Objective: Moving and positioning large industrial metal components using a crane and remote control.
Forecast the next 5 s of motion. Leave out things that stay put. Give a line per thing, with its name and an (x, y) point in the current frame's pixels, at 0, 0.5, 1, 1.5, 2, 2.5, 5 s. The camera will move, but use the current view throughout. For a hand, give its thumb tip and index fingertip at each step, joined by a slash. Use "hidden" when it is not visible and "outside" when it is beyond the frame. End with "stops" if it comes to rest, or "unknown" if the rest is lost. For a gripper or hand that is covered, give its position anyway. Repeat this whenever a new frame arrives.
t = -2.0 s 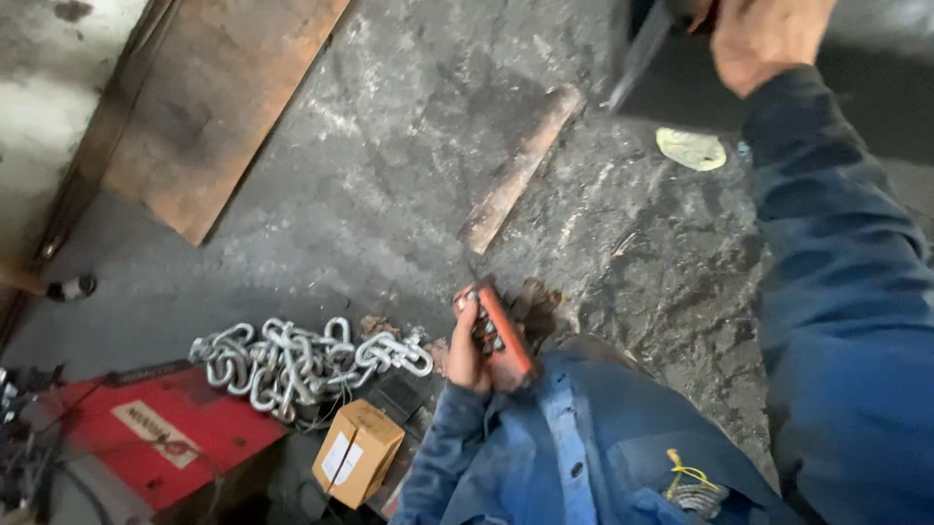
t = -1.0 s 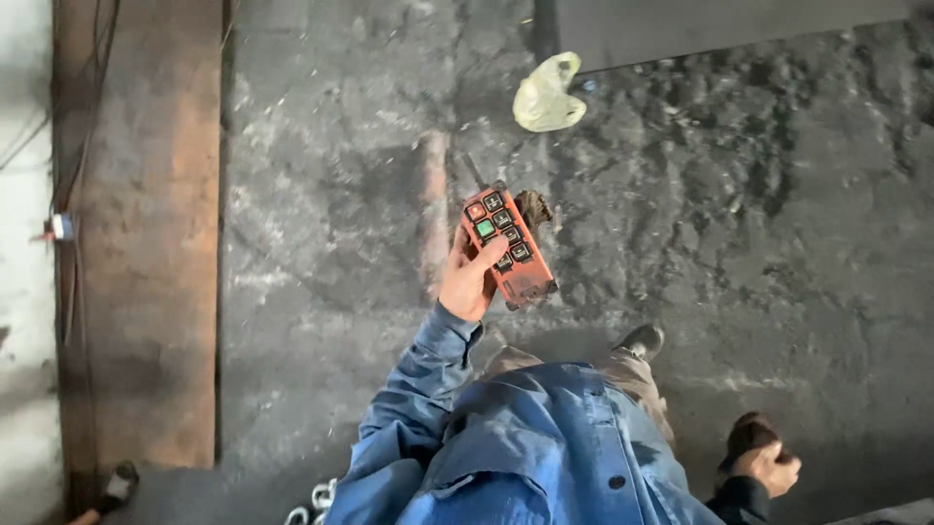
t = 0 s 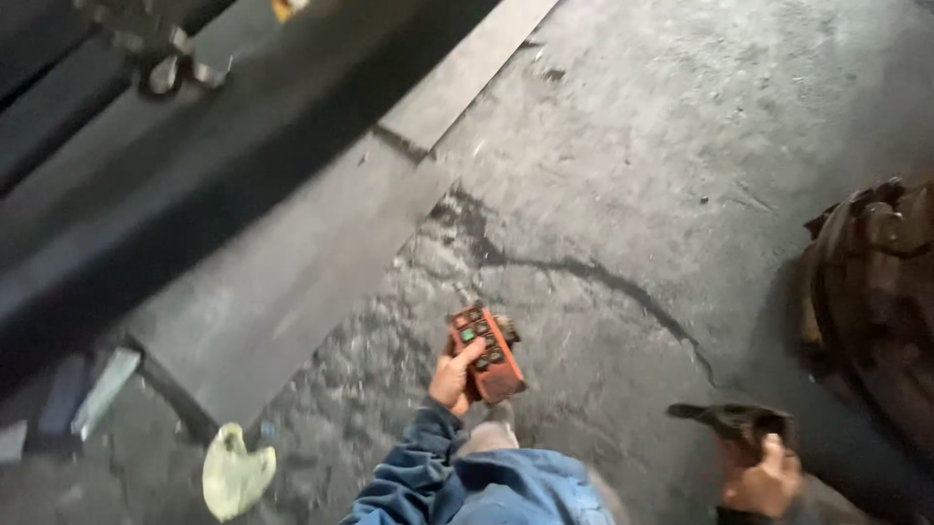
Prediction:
orange crane remote control: (486, 353) (608, 154) (629, 32) outside outside outside (708, 60)
long dark hollow metal component: (219, 182) (219, 182) (219, 182) outside outside outside (513, 22)
dark work glove with orange cuff: (741, 426) (886, 103) outside outside outside outside outside
crumpled brown work glove: (505, 330) (626, 131) (646, 10) outside outside outside (675, 59)
left hand: (478, 342)/(477, 322) (604, 138)/(591, 127) (629, 19)/(614, 16) outside outside outside (708, 58)/(686, 88)
right hand: (753, 463)/(773, 462) (913, 120)/(895, 123) outside outside outside outside outside

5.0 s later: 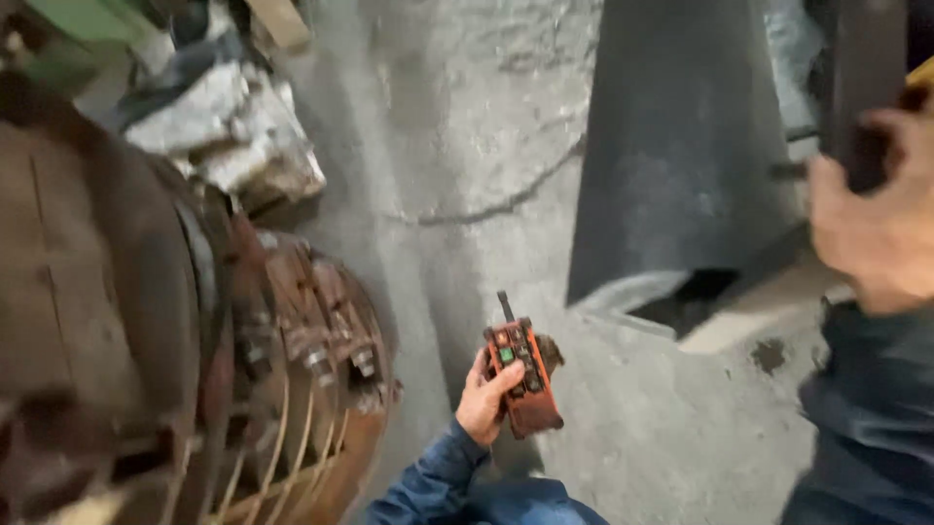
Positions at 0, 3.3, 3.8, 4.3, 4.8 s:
orange crane remote control: (521, 376) (518, 366) (517, 383) (522, 393) (584, 365)
long dark hollow metal component: (679, 146) hidden hidden (626, 115) (590, 117)
steel lifting bracket: (864, 88) hidden hidden (781, 32) (697, 42)
dark work glove with orange cuff: (879, 146) hidden hidden (808, 63) (739, 66)
crumpled brown work glove: (549, 354) (556, 339) (554, 355) (556, 367) (624, 336)
left hand: (518, 366)/(515, 341) (513, 347)/(515, 320) (510, 360)/(512, 340) (515, 369)/(516, 354) (576, 341)/(581, 328)

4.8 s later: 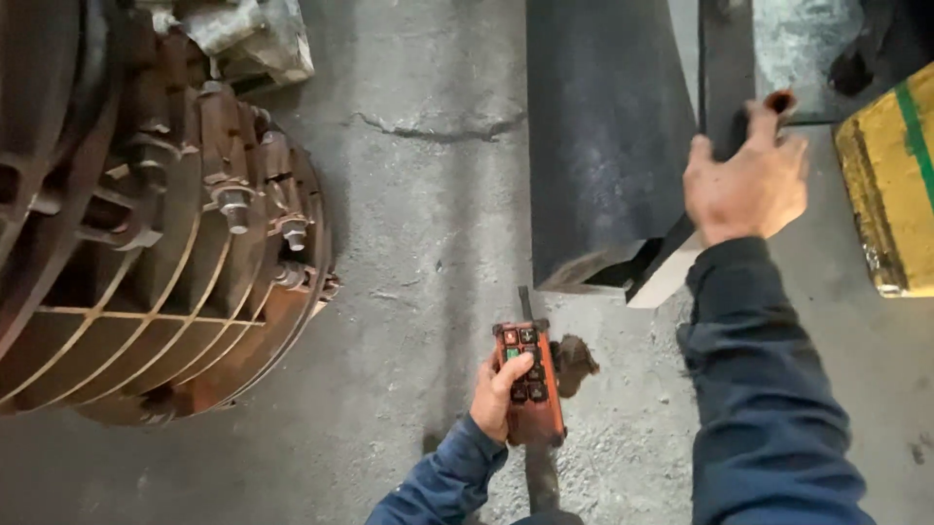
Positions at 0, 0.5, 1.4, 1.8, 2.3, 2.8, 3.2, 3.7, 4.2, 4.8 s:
orange crane remote control: (528, 382) (535, 381) (528, 365) (525, 357) (513, 389) (503, 462) (482, 506) (496, 499) (501, 461) (479, 479)
long dark hollow metal component: (606, 131) (604, 122) (607, 130) (605, 132) (594, 144) (578, 164) (561, 183) (543, 163) (522, 170) (519, 146)
steel lifting bracket: (727, 80) (711, 80) (709, 115) (702, 123) (681, 125) (670, 112) (653, 125) (619, 128) (589, 159) (583, 120)
dark work glove with orange cuff: (762, 117) (744, 134) (745, 173) (737, 184) (714, 180) (706, 155) (693, 162) (651, 187) (615, 217) (610, 167)
crumpled brown work glove: (575, 363) (578, 362) (569, 348) (566, 339) (552, 362) (537, 429) (513, 463) (528, 466) (535, 428) (508, 445)
left hand: (526, 356)/(535, 344) (533, 356)/(538, 344) (527, 341)/(531, 326) (524, 334)/(528, 319) (511, 363)/(514, 348) (495, 435)/(496, 417) (469, 475)/(469, 452) (481, 469)/(488, 455) (489, 433)/(497, 422) (468, 449)/(474, 438)
right hand: (703, 145)/(757, 105) (686, 162)/(734, 124) (686, 199)/(730, 164) (680, 210)/(721, 175) (666, 204)/(702, 172) (667, 200)/(694, 162) (659, 201)/(680, 169) (606, 212)/(640, 182) (571, 238)/(602, 211) (566, 187)/(598, 160)

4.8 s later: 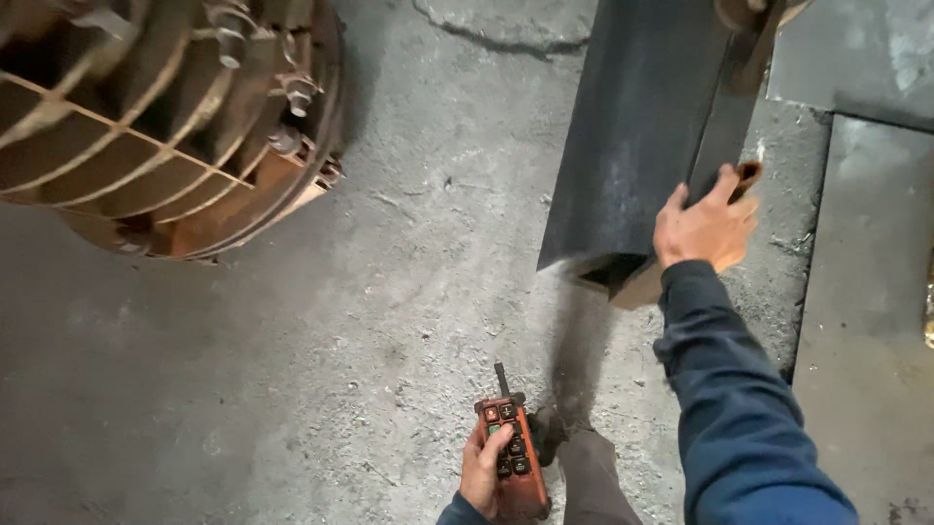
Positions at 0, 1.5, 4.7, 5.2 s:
orange crane remote control: (512, 456) (497, 454) outside outside
long dark hollow metal component: (639, 131) (552, 130) outside outside
steel lifting bracket: (727, 117) (623, 97) hidden hidden
dark work glove with orange cuff: (741, 178) (651, 92) hidden outside
crumpled brown work glove: (547, 433) (537, 437) outside outside
left hand: (508, 427)/(515, 416) (497, 447)/(492, 433) outside outside
right hand: (681, 189)/(729, 167) (615, 106)/(645, 78) outside outside

